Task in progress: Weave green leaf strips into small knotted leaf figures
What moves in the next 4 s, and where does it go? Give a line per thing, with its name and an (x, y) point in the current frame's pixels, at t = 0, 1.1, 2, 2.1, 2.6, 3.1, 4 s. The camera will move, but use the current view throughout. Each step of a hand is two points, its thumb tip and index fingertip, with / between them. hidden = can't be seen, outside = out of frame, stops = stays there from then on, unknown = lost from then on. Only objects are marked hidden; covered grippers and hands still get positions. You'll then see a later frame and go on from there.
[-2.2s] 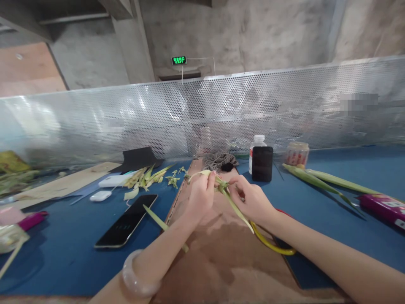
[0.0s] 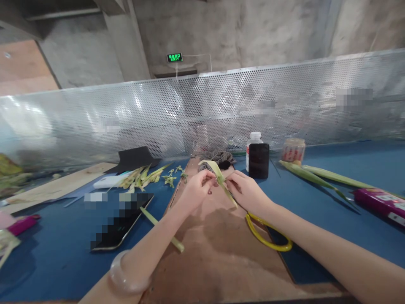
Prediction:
left hand: (215, 179)/(216, 180) (215, 179)/(216, 184) (218, 180)/(220, 184) (218, 181)/(221, 184) (219, 179)/(222, 178) (225, 183)/(221, 188) (220, 180)/(221, 185)

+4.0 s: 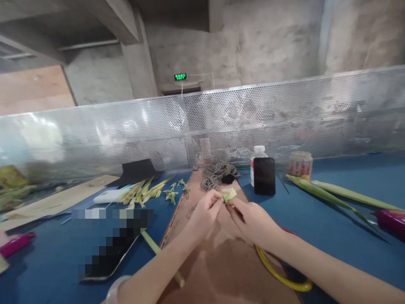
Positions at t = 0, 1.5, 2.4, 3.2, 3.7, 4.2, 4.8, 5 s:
right hand: (232, 209)/(231, 213) (232, 209)/(229, 215) (231, 203)/(226, 201) (233, 205)/(229, 204) (233, 206)/(228, 206) (232, 207)/(229, 209) (233, 206)/(227, 203) (233, 205)/(227, 201)

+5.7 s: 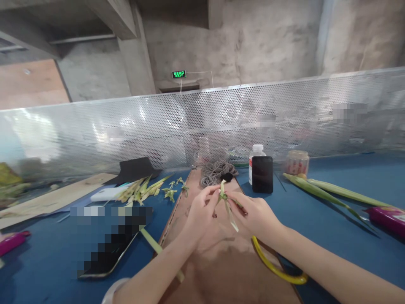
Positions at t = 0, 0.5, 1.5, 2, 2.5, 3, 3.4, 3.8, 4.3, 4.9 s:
knotted green leaf figure: (223, 196) (223, 196) (222, 192) (222, 198) (221, 197) (215, 192) (222, 196) (225, 196) (225, 200) (223, 199)
left hand: (220, 191)/(223, 188) (222, 192)/(226, 185) (221, 190)/(224, 194) (223, 192)/(224, 197) (218, 192)/(221, 196) (214, 188)/(215, 195) (221, 191)/(220, 197) (223, 193)/(224, 198) (219, 196)/(222, 202) (224, 193)/(214, 204)
right hand: (231, 202)/(225, 197) (233, 202)/(225, 197) (233, 207)/(224, 196) (232, 204)/(229, 203) (231, 200)/(221, 198) (231, 198)/(229, 198) (230, 200)/(226, 201) (233, 201)/(228, 206) (233, 200)/(233, 208) (231, 205)/(232, 209)

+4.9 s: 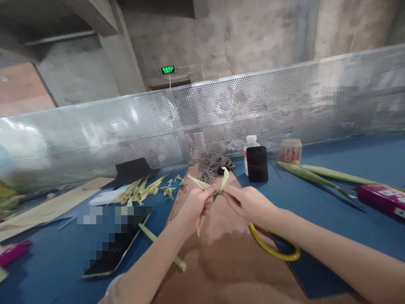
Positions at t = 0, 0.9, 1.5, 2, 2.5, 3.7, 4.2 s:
knotted green leaf figure: (219, 191) (216, 189) (220, 189) (216, 185) (214, 181) (226, 187) (229, 187)
left hand: (219, 185)/(210, 196) (216, 180)/(211, 189) (220, 185)/(214, 194) (215, 182)/(212, 191) (216, 179)/(216, 185) (228, 193)/(227, 193) (224, 192)/(225, 196)
right hand: (227, 196)/(228, 199) (227, 194)/(223, 194) (228, 196)/(228, 198) (226, 193)/(222, 193) (224, 182)/(217, 182) (226, 178)/(227, 190) (229, 176)/(228, 188)

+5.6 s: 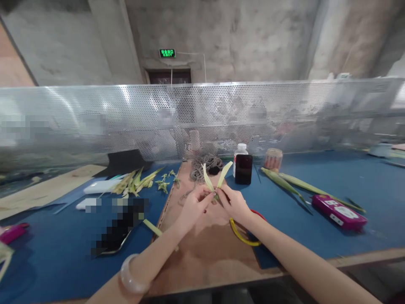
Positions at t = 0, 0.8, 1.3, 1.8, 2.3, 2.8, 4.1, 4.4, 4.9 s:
left hand: (215, 193)/(216, 195) (211, 188)/(213, 191) (210, 187)/(213, 191) (211, 187)/(212, 191) (208, 186)/(209, 190) (207, 185)/(208, 189) (214, 194)/(214, 189) (217, 196)/(217, 199) (216, 199)/(214, 203)
right hand: (218, 191)/(215, 194) (218, 193)/(215, 198) (221, 195)/(217, 196) (220, 196)/(219, 199) (218, 198)/(218, 200) (218, 198)/(218, 202) (220, 191)/(218, 195) (219, 191)/(216, 197) (218, 191)/(216, 199)

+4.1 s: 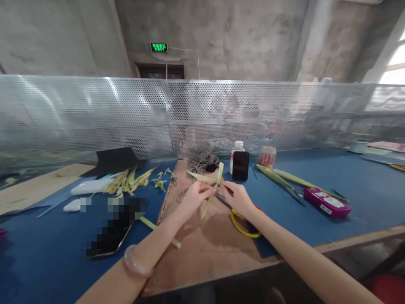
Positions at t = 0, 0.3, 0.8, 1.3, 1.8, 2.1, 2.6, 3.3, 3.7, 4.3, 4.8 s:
left hand: (216, 190)/(215, 184) (218, 192)/(219, 194) (218, 194)/(216, 198) (214, 189)/(214, 189) (216, 191)/(216, 191) (217, 192)/(217, 189) (217, 192)/(216, 189) (216, 191)/(214, 190) (216, 189)/(210, 185) (217, 190)/(217, 181) (216, 188)/(219, 186)
right hand: (221, 187)/(219, 191) (220, 187)/(218, 193) (219, 186)/(217, 194) (218, 189)/(214, 193) (218, 190)/(213, 191) (217, 189)/(213, 194) (217, 190)/(213, 194) (215, 198)/(211, 192) (217, 197)/(213, 192) (217, 193)/(215, 191) (215, 194)/(216, 197)

